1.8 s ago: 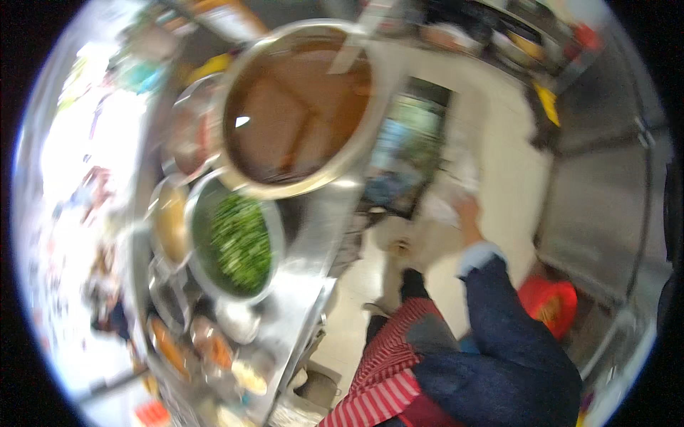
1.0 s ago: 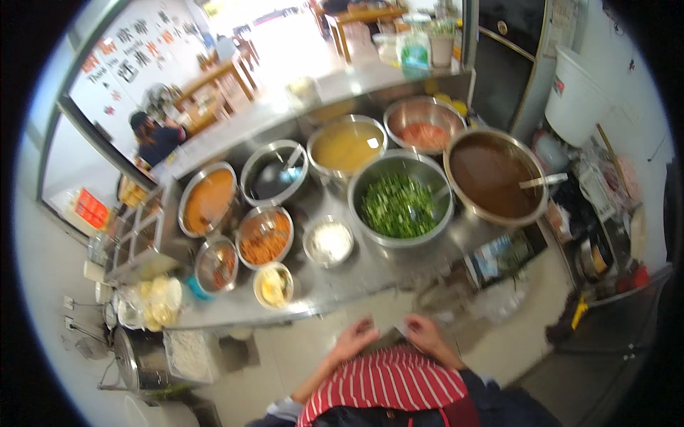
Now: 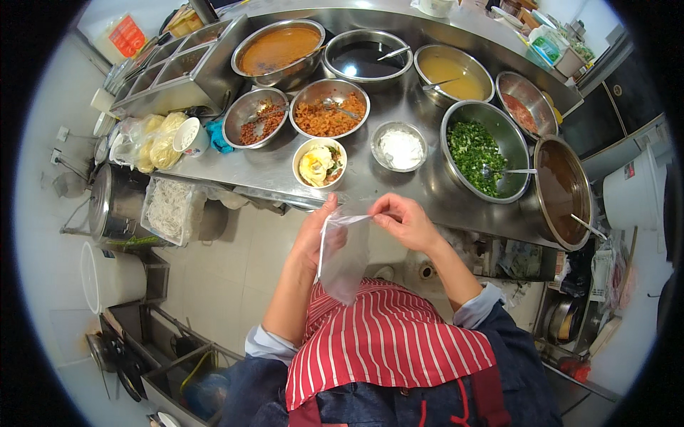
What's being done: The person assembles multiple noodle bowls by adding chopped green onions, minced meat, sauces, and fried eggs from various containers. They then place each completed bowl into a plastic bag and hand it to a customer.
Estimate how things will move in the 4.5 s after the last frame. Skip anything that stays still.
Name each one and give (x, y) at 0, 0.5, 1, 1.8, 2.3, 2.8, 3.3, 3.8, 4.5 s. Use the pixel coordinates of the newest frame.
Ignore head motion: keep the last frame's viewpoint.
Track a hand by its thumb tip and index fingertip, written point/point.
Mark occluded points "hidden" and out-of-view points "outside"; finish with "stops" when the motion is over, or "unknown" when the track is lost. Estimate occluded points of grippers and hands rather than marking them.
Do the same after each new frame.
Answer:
clear plastic bag: (344, 251) (333, 222) (326, 231) (341, 236) (347, 261) (348, 244) (318, 242) (274, 179) (275, 197)
paper noodle bowl with fried egg: (320, 163) (320, 163) (320, 163) (320, 163) (320, 163) (320, 163) (320, 163) (342, 185) (281, 169)
left hand: (330, 193)/(337, 219) (324, 188)/(331, 226) (319, 190)/(329, 225) (309, 227)/(309, 234) (328, 256)/(324, 258) (308, 262)/(295, 248) (295, 224)/(298, 225) (260, 171)/(267, 175) (261, 176)/(264, 178)
right hand: (375, 229)/(368, 202) (357, 220)/(352, 172) (347, 239)/(339, 228) (354, 235)/(359, 233) (369, 249)/(382, 247) (381, 204)/(379, 209) (344, 192)/(352, 191) (371, 205)/(370, 199) (310, 181)/(306, 175)

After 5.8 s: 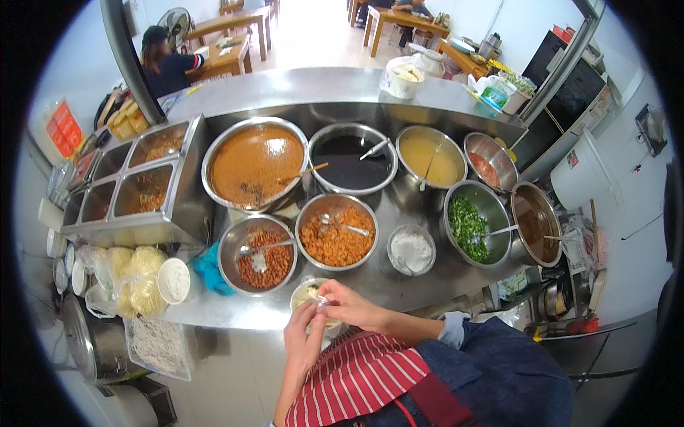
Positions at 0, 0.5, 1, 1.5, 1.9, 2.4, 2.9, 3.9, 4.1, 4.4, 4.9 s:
clear plastic bag: (318, 307) (356, 109) (367, 72) stops
paper noodle bowl with fried egg: (314, 300) (357, 123) (369, 74) (363, 75) stops
paper bowl of white noodles: (176, 281) (176, 281) (176, 281) (178, 284) (188, 314) (270, 343) (359, 324) (386, 283) (386, 278) (384, 274) (394, 276)
metal green onion spoon: (496, 233) (496, 233) (496, 233) (496, 233) (496, 233) (496, 233) (496, 233) (496, 233) (496, 233) (496, 233) (481, 242)
left hand: (317, 316)/(309, 300) (237, 344)/(243, 339) (234, 351)/(237, 347) (177, 304)/(182, 303) (188, 335)/(188, 330) (258, 365)/(253, 348) (327, 342)/(326, 327) (362, 297)/(355, 288) (362, 292)/(356, 284) stops
right hand: (320, 307)/(317, 295) (366, 68)/(359, 64) (376, 66)/(379, 57) (405, 239)/(401, 237) (426, 268)/(429, 264) (409, 273)/(411, 273) (429, 273)/(428, 272) (425, 273)/(424, 273) (429, 273)/(426, 272) (432, 267)/(432, 264) (492, 240)/(490, 240)

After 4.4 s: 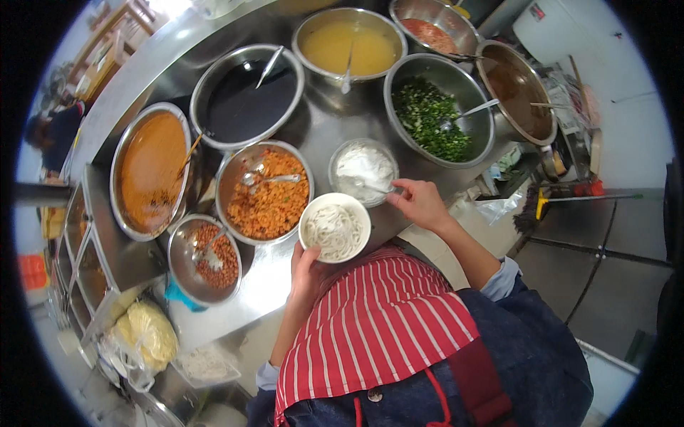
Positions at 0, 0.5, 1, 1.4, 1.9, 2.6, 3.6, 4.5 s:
paper bowl of white noodles: (335, 227) (345, 231) (425, 168) (436, 129) (419, 136) (432, 108) (422, 84) (350, 122)
metal green onion spoon: (470, 112) (454, 125) (442, 111) (460, 92) (469, 126) stops
dark minced meat spoon: (465, 57) (465, 57) (465, 57) (465, 57) (444, 53) (453, 47) (450, 47) (458, 44)
small thin metal ladle: (348, 68) (348, 68) (348, 68) (348, 68) (348, 68) (348, 68) (348, 68) (385, 49)
left hand: (314, 248)/(315, 231) (315, 258)/(318, 238) (390, 201)/(373, 188) (409, 144)/(393, 146) (386, 173)/(372, 160) (398, 143)/(382, 138) (394, 112)/(387, 108) (333, 161)/(324, 153)
right hand: (396, 188)/(397, 182) (467, 119)/(464, 120) (451, 121)/(448, 123) (488, 112)/(485, 110) (456, 59)/(455, 55) (460, 57)/(455, 56) (452, 58)/(452, 56) (387, 53)/(379, 56)

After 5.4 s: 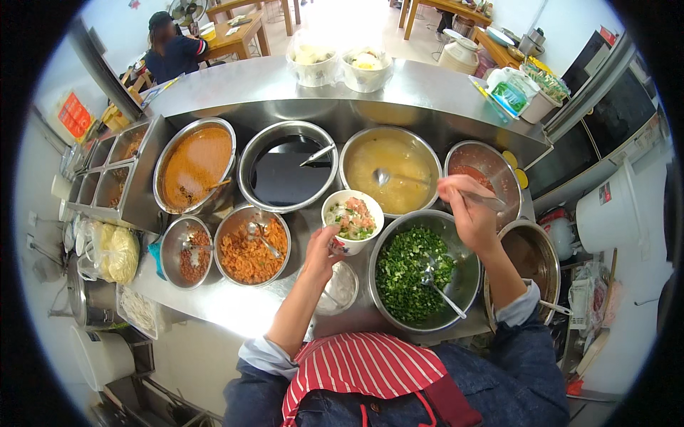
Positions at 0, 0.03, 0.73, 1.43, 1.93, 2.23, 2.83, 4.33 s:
paper bowl of white noodles: (352, 220) (352, 220) (352, 229) (253, 297) (238, 264) (243, 254) (261, 230) (253, 246)
small thin metal ladle: (417, 181) (419, 175) (412, 178) hidden hidden hidden (356, 194) (356, 194)
large white-handled ladle: (317, 155) (317, 155) (317, 155) (319, 157) (296, 167) (295, 169) (301, 165) (264, 193)
left hand: (335, 229)/(337, 229) (334, 229)/(336, 229) (332, 239)/(335, 240) (228, 313)/(242, 295) (211, 276)/(225, 262) (217, 267)/(230, 255) (237, 242)/(248, 238) (234, 261)/(244, 255)
right hand: (453, 189)/(446, 188) (450, 185)/(444, 184) (439, 199)/(431, 192) (337, 151)/(336, 146) (301, 162)/(302, 163) (325, 154)/(325, 156) (360, 143)/(359, 145) (339, 166)/(335, 163)

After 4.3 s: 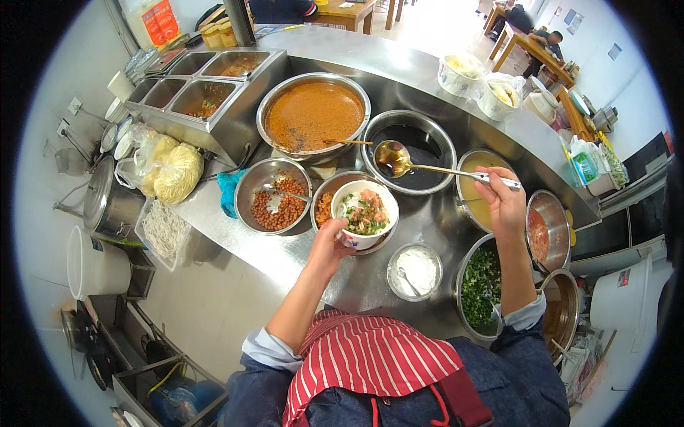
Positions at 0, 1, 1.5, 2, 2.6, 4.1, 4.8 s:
paper bowl of white noodles: (364, 212) (321, 265) (313, 291) (313, 292) (328, 267) (242, 241) (255, 206)
metal pickled vegetable spoon: (367, 212) (367, 212) (363, 209) (364, 207) (370, 212) (332, 195) (332, 195)
metal peanut spoon: (286, 192) (286, 192) (286, 192) (286, 192) (286, 192) (244, 223) (287, 213)
chili-coated long ladle: (348, 142) (348, 142) (348, 142) (348, 142) (348, 142) (348, 142) (319, 130)
left hand: (343, 221)/(346, 218) (298, 279)/(303, 267) (289, 311)/(296, 297) (290, 312)/(295, 298) (306, 285)/(310, 279) (221, 249)/(229, 243) (230, 217)/(240, 210)
right hand: (493, 174)/(488, 170) (461, 182)/(456, 174) (379, 225)/(383, 222) (380, 210)/(375, 207) (401, 223)/(397, 218) (283, 229)/(274, 225) (336, 123)/(339, 125)

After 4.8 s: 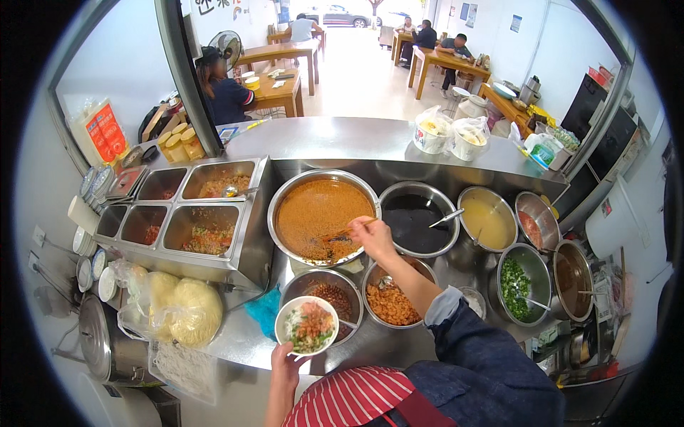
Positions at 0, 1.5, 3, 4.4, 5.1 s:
paper bowl of white noodles: (307, 326) (322, 285) (320, 290) outside outside
chili-coated long ladle: (344, 235) (371, 275) (374, 221) hidden hidden
left hand: (290, 346)/(290, 334) (307, 297)/(312, 295) (306, 303)/(311, 300) outside outside
right hand: (356, 223)/(356, 223) (425, 265)/(416, 268) (417, 212)/(408, 212) outside/(240, 426) unknown

